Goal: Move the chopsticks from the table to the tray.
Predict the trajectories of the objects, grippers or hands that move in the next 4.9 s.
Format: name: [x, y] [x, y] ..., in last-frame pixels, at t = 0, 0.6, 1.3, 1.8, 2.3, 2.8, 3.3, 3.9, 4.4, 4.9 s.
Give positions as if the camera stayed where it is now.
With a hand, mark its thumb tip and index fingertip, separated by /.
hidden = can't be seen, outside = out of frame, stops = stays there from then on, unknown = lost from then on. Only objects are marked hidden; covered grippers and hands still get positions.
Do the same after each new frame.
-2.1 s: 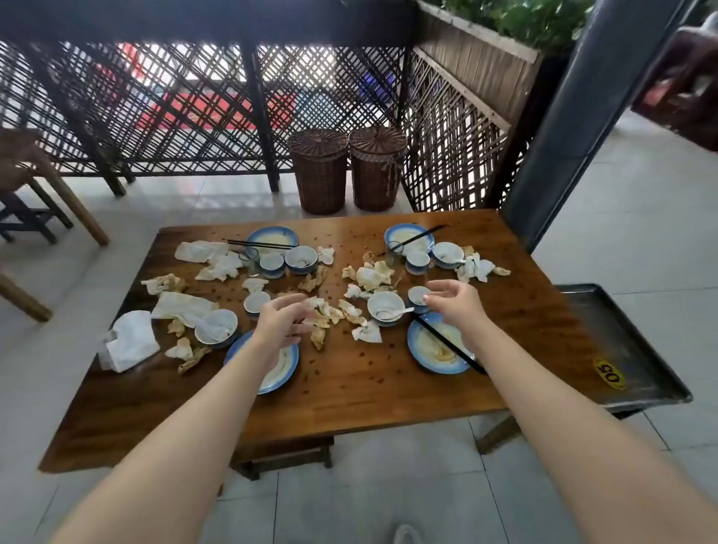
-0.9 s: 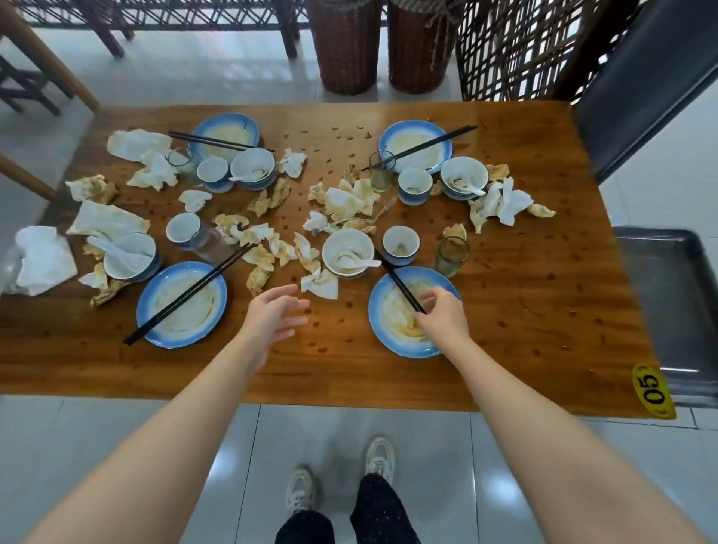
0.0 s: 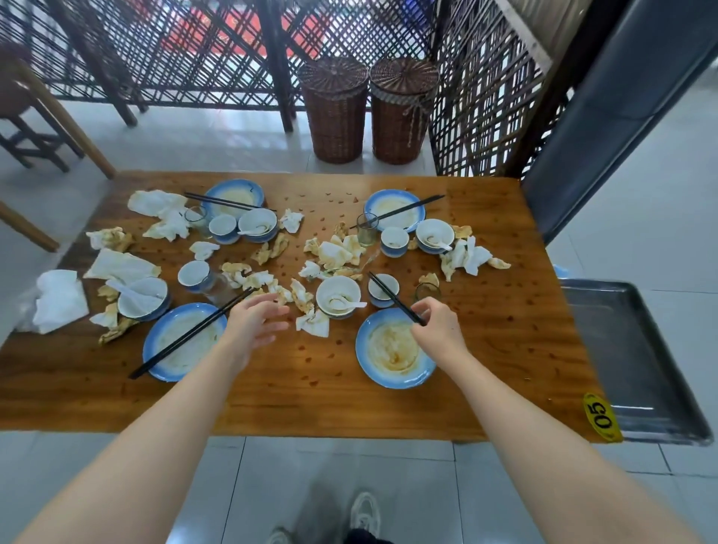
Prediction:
pair of black chopsticks: [416, 317] [333, 289] [293, 274] [302, 278] [307, 263] [334, 231] [389, 210] [401, 203] [397, 207] [397, 174]
pair of black chopsticks: [192, 333] [192, 333] [194, 328] [202, 328] [196, 284] [208, 234] [256, 220] [279, 201] [281, 200] [277, 191]
pair of black chopsticks: [398, 211] [398, 211] [398, 211] [398, 211] [398, 211] [398, 211] [398, 211] [398, 211] [399, 211] [397, 177]
left hand: [280, 306]/[282, 295] [206, 317]/[199, 307] [201, 330]/[198, 317] [208, 328]/[213, 317] [199, 287]/[201, 274] [221, 233]/[218, 218] [268, 225]/[265, 207] [295, 202]/[287, 187] [296, 201]/[289, 188] [292, 191]/[284, 176]
right hand: [414, 325]/[410, 311] [329, 298]/[328, 287] [291, 284]/[289, 278] [296, 285]/[294, 280] [302, 272]/[304, 262] [329, 240]/[330, 231] [379, 220]/[382, 211] [395, 209]/[394, 201] [393, 212]/[391, 210] [387, 177]/[387, 178]

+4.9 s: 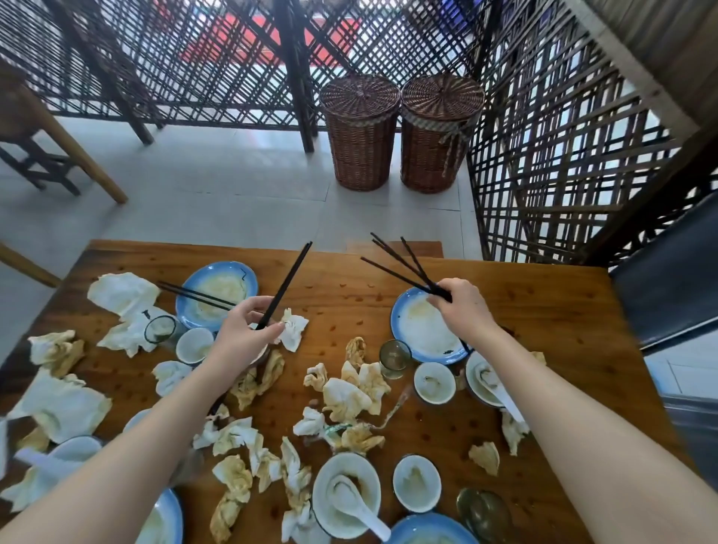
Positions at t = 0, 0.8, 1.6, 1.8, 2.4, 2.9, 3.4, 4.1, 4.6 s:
pair of black chopsticks: [442, 294] [383, 321] [312, 327] [321, 330] [363, 345] [347, 343] [373, 400] outside outside
pair of black chopsticks: [264, 323] [181, 346] [172, 298] [193, 298] [217, 295] [190, 246] [221, 315] [413, 520] outside
pair of black chopsticks: [442, 294] [383, 322] [313, 327] [322, 330] [364, 345] [348, 343] [374, 399] outside outside
pair of black chopsticks: [208, 298] [208, 298] [208, 298] [212, 301] [220, 300] [205, 247] [236, 310] [412, 485] outside
left hand: [285, 324]/[276, 298] [205, 342]/[195, 315] [193, 307]/[195, 297] [204, 309]/[208, 304] [225, 304]/[225, 302] [193, 248]/[195, 260] [247, 301]/[248, 305] outside/[444, 510] outside
right hand: [427, 293]/[425, 293] [351, 321]/[361, 302] [292, 322]/[298, 311] [303, 325]/[308, 315] [345, 339]/[349, 330] [327, 335]/[328, 325] [349, 385]/[358, 368] outside outside

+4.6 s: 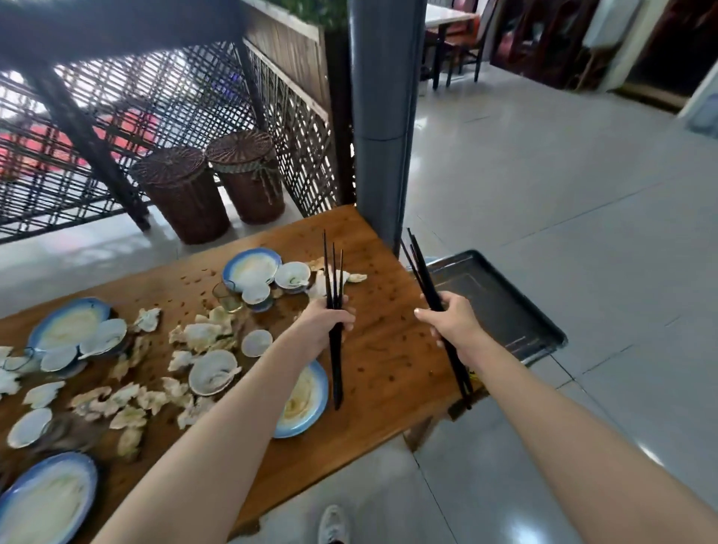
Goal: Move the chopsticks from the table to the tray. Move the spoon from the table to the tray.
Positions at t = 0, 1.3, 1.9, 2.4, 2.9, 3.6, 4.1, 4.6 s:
pair of black chopsticks: [438, 313] [539, 252] [518, 276] [510, 302] [514, 286] hidden hidden hidden
pair of black chopsticks: [335, 320] [473, 252] [478, 274] [465, 297] [485, 294] [506, 300] hidden hidden
pair of black chopsticks: [438, 313] [539, 252] [518, 276] [510, 302] [514, 285] hidden hidden hidden
pair of black chopsticks: [335, 320] [467, 259] [473, 281] [460, 305] [481, 301] [503, 306] hidden hidden
left hand: [352, 322]/[351, 306] [483, 249]/[479, 244] [484, 271]/[481, 267] [469, 293]/[466, 290] [491, 291]/[486, 289] [504, 294]/[503, 300] [507, 273]/[500, 274] [480, 246]/[468, 247]
right hand: [414, 311]/[419, 301] [529, 254]/[526, 248] [514, 278]/[510, 274] [515, 303]/[507, 297] [518, 286]/[516, 278] [538, 283]/[537, 276] [535, 263]/[531, 257] [513, 237]/[507, 231]

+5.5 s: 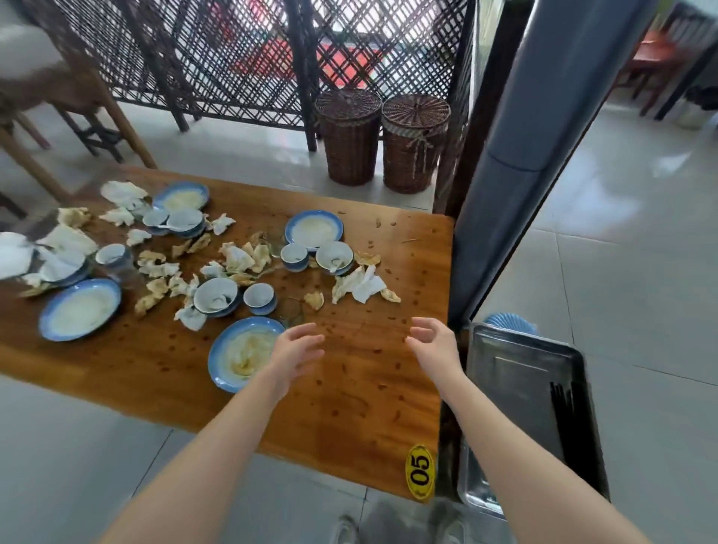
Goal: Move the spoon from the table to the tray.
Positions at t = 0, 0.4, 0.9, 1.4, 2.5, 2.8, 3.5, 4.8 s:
blue-rimmed plate with sauce stains: [248, 354] [248, 354] [248, 354] [259, 361] [132, 351] [92, 327] [83, 312] [67, 310]
left hand: [320, 339]/[318, 328] [246, 351]/[243, 344] [203, 362]/[203, 350] [210, 350]/[214, 339] [66, 355]/[78, 340] [29, 329]/[40, 316] [32, 317]/[42, 304] [37, 303]/[49, 291]
right hand: [407, 335]/[411, 318] [341, 333]/[343, 317] [299, 350]/[300, 335] [279, 365]/[292, 353] [147, 351]/[163, 336] [106, 328]/[120, 314] [97, 309]/[109, 300] [113, 312]/[122, 303]

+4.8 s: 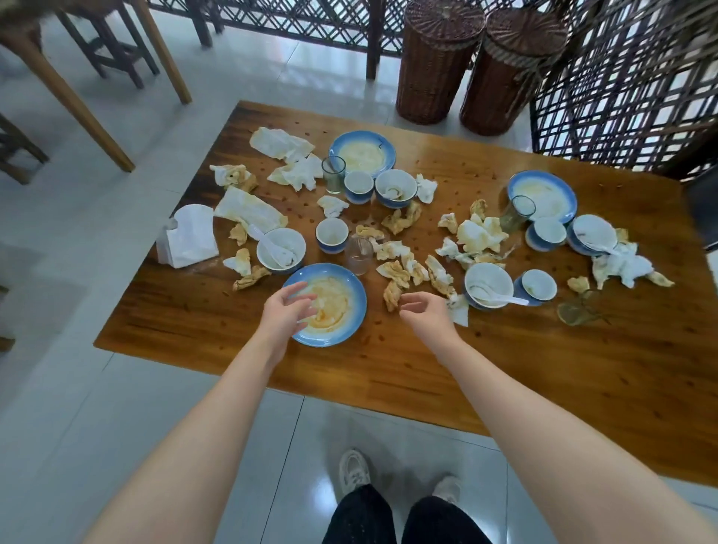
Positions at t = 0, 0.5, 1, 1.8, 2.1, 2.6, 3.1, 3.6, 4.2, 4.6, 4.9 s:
white ceramic spoon: [497, 296] [497, 296] [497, 296] [495, 288] [487, 264] [369, 239] [330, 231] [346, 227] [434, 274] [623, 371] outside
white ceramic spoon: [273, 247] [273, 247] [273, 247] [273, 247] [273, 247] [273, 247] [273, 247] [276, 249] [348, 246] [530, 321] [655, 362]
left hand: [311, 300]/[307, 283] [404, 292]/[402, 280] [426, 287]/[426, 275] [424, 282]/[423, 272] [400, 274]/[398, 263] [284, 253]/[282, 244] [252, 244]/[242, 236] [255, 226]/[254, 228] [323, 254]/[328, 250] [506, 338]/[507, 330] [638, 378]/[633, 367]
right hand: [403, 310]/[400, 297] [505, 320]/[502, 308] [528, 314]/[528, 301] [528, 292]/[516, 285] [515, 264]/[509, 265] [391, 245]/[385, 239] [340, 235]/[343, 231] [363, 230]/[360, 226] [456, 288]/[450, 278] [652, 398]/[642, 386] outside

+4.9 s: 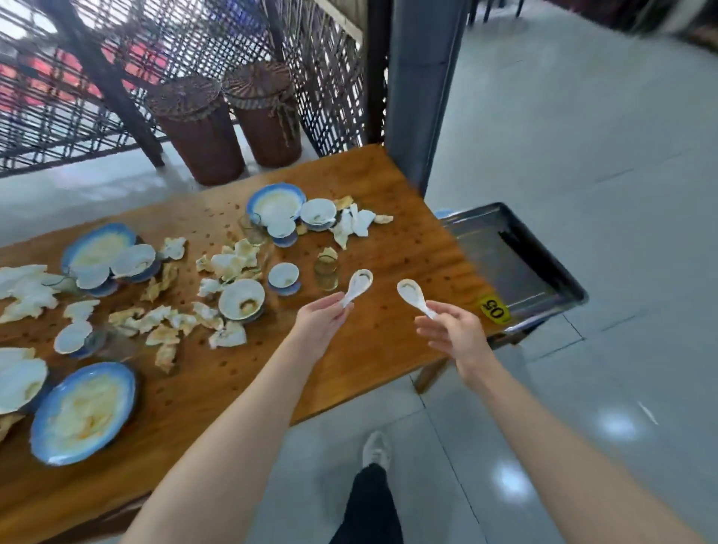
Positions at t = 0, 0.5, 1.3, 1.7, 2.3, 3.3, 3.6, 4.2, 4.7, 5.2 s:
white ceramic spoon: [416, 298] [510, 248] [557, 218] [545, 223] [521, 236] stops
white ceramic spoon: [357, 287] [449, 238] [494, 205] [499, 211] [499, 236] [514, 248] stops
left hand: [344, 307]/[346, 299] [439, 249]/[441, 242] [494, 201]/[490, 203] [502, 208]/[502, 208] [501, 231]/[503, 229] [539, 209]/[529, 211] [517, 182]/[510, 180] [442, 175]/[433, 170] [319, 215]/[311, 212] [266, 250]/[256, 247]
right hand: [437, 311]/[425, 305] [520, 258]/[516, 250] [565, 214]/[559, 217] [552, 218]/[547, 221] [543, 238]/[535, 238] [579, 199]/[573, 196] [559, 174]/[552, 172] [475, 161]/[469, 155] [367, 196]/[364, 191] [332, 222]/[329, 218]

